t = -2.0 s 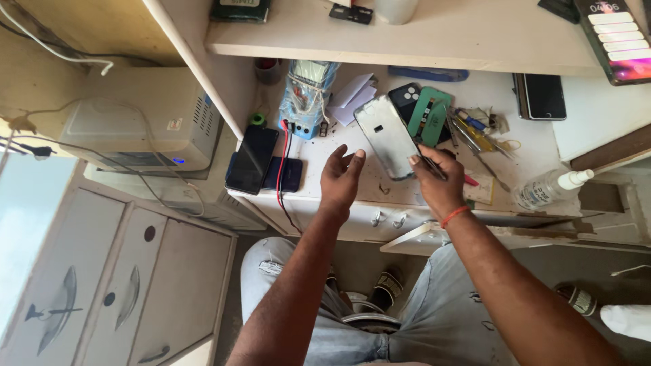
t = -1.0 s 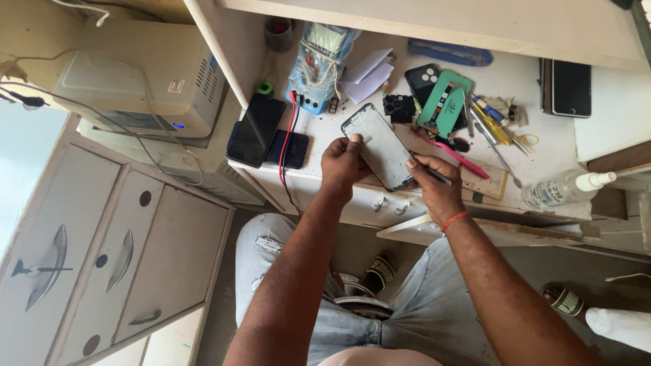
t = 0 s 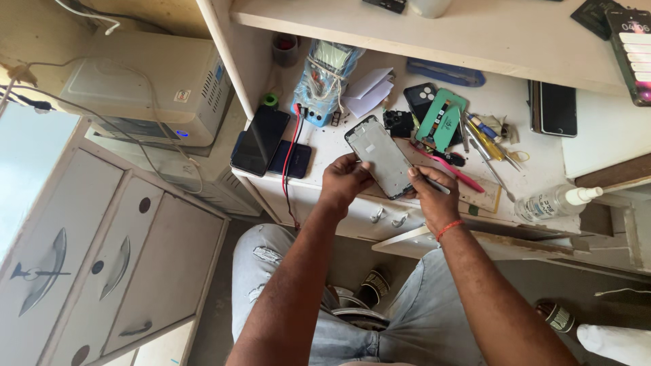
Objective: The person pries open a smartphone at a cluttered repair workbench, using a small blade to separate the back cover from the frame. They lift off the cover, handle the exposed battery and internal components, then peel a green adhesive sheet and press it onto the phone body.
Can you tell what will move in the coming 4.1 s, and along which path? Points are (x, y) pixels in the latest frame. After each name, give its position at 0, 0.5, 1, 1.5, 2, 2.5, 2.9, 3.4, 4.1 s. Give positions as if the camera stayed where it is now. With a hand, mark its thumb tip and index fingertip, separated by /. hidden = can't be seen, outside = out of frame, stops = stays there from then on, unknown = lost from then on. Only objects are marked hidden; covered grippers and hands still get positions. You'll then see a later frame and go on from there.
opened smartphone frame: (380, 157) (381, 158) (368, 148) (362, 136) (368, 136) (380, 150) (381, 150) (384, 153) (387, 154)
metal tweezers: (434, 184) (434, 183) (440, 186) (440, 166) (388, 168) (389, 157) stops
left hand: (367, 162)/(364, 157) (357, 153)/(365, 161) (346, 151)/(346, 153) (345, 151)/(339, 150) (354, 155)/(348, 148) (375, 172)/(365, 161) (376, 173)/(368, 164) (349, 154)/(361, 158) (373, 179)/(363, 156)
right hand: (411, 172)/(410, 169) (412, 174)/(410, 171) (420, 178)/(417, 170) (423, 166)/(420, 174) (390, 168)/(406, 167) (404, 162)/(402, 167) (398, 167)/(399, 169) (414, 159)/(408, 166) (406, 169)/(406, 162)

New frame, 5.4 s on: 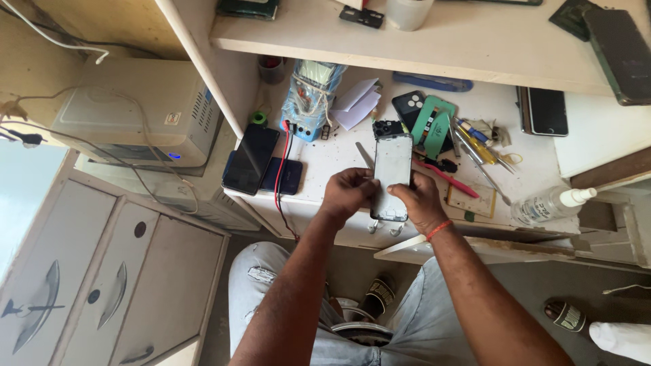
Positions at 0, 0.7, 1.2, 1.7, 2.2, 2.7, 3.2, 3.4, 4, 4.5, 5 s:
opened smartphone frame: (393, 177) (392, 186) (393, 189) (394, 190) (393, 192) (394, 192) (394, 194) (394, 194) (394, 194) (395, 189) (393, 162)
left hand: (375, 181)/(375, 179) (369, 171)/(371, 175) (365, 165)/(365, 173) (364, 159)/(363, 171) (371, 169)/(368, 170) (382, 164)/(378, 155) (373, 169)/(373, 162) (372, 168)/(372, 161) (372, 163)/(372, 161) (370, 160)/(371, 162) (338, 162)/(349, 155)
right hand: (392, 187)/(388, 181) (397, 200)/(391, 196) (400, 201)/(392, 197) (401, 201)/(395, 200) (400, 200)/(394, 198) (401, 200)/(395, 199) (401, 203)/(398, 201) (402, 202)/(398, 200) (401, 202)/(397, 200) (403, 197)/(397, 194) (406, 185)/(402, 171)

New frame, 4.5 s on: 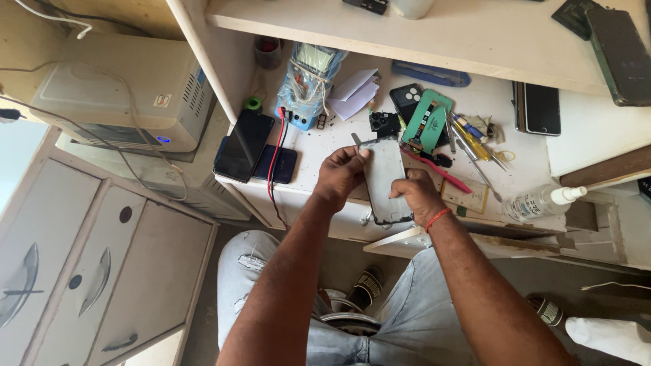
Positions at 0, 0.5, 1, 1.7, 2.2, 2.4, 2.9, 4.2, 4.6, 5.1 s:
opened smartphone frame: (387, 181) (386, 153) (345, 179) (362, 172) (363, 174) (363, 172) (367, 171) (368, 176) stops
metal tweezers: (357, 140) (357, 140) (357, 140) (357, 140) (365, 140) (387, 142) (426, 129) (426, 168) (424, 168) (414, 164)
left hand: (363, 151)/(364, 153) (331, 150)/(342, 144) (325, 157)/(320, 156) (332, 174)/(329, 155) (331, 180)/(328, 164) (328, 176)/(328, 161) (344, 157)/(329, 147) (345, 167)/(332, 152) stops
right hand: (394, 189)/(388, 186) (398, 177)/(395, 162) (350, 202)/(343, 176) (374, 170)/(376, 155) (384, 164)/(387, 165) (394, 152)/(398, 156) (435, 169)/(437, 161) (417, 195)/(418, 187) (414, 192)/(416, 186) (408, 189)/(408, 182)

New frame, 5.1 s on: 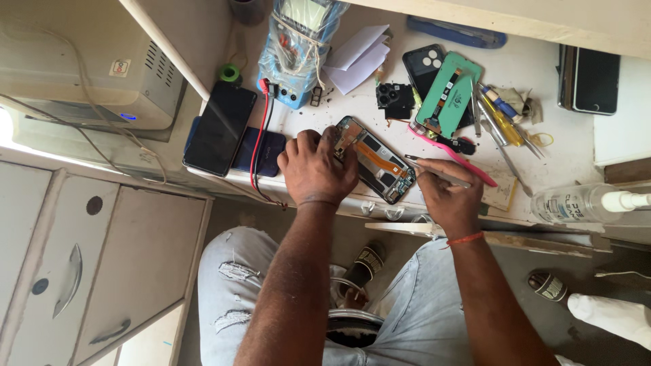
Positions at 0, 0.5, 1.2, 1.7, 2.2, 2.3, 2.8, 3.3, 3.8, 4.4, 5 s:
metal tweezers: (440, 174) (415, 151) (390, 128) (418, 132) (446, 217) (437, 228) (425, 225) (415, 219) (405, 209) (388, 191) (479, 182)
right hand: (420, 171)/(420, 162) (398, 150)/(396, 142) (375, 126)/(372, 119) (394, 129)/(394, 117) (425, 209)/(425, 201) (417, 218)/(418, 211) (407, 213)/(405, 204) (397, 206)/(396, 197) (389, 197)/(388, 190) (370, 183)/(371, 176) (463, 167)/(443, 177)

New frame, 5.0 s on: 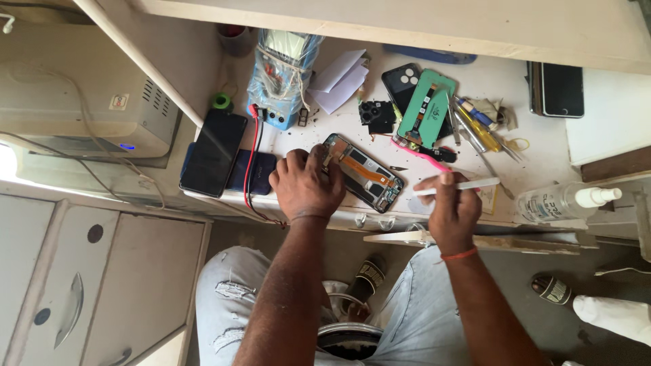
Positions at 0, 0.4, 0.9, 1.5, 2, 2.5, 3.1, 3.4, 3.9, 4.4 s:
metal tweezers: (458, 187) (441, 182) (414, 171) (416, 176) (416, 176) (416, 176) (416, 176) (416, 176) (416, 176) hidden
white phone battery with yellow edges: (476, 195) (476, 195) (476, 195) (476, 195) (469, 187) (468, 182) (494, 175) (505, 175) (496, 172) (398, 166)
right hand: (443, 173)/(426, 185) (430, 174)/(426, 198) (402, 177)/(418, 185) (426, 185)/(429, 179) (468, 200)/(484, 169) (469, 197)/(482, 174) (490, 185)/(497, 172) (498, 185)/(502, 173) (518, 168)/(489, 143) (386, 178)/(396, 145)

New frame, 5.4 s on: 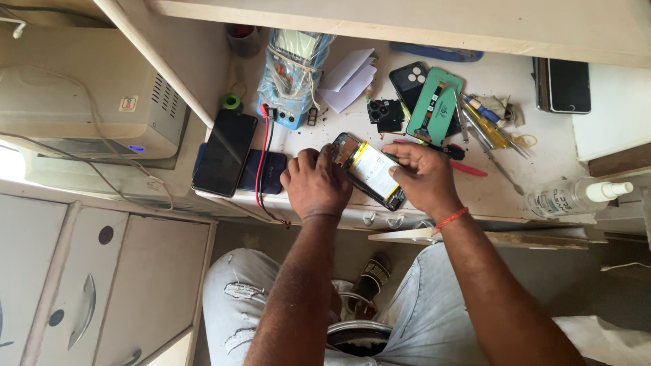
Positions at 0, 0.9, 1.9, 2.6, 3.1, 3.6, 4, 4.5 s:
left hand: (335, 167)/(331, 149) (334, 168)/(330, 149) (336, 169)/(332, 149) (346, 160)/(332, 147) (347, 160)/(331, 147) (344, 161)/(333, 148) (344, 165)/(334, 149) (342, 167)/(334, 150)
right hand: (391, 168)/(385, 149) (387, 171)/(382, 154) (381, 179)/(385, 155) (400, 176)/(394, 167) (406, 194)/(404, 181) (379, 199)/(379, 186) (385, 180)/(386, 169) (403, 162)/(408, 161)

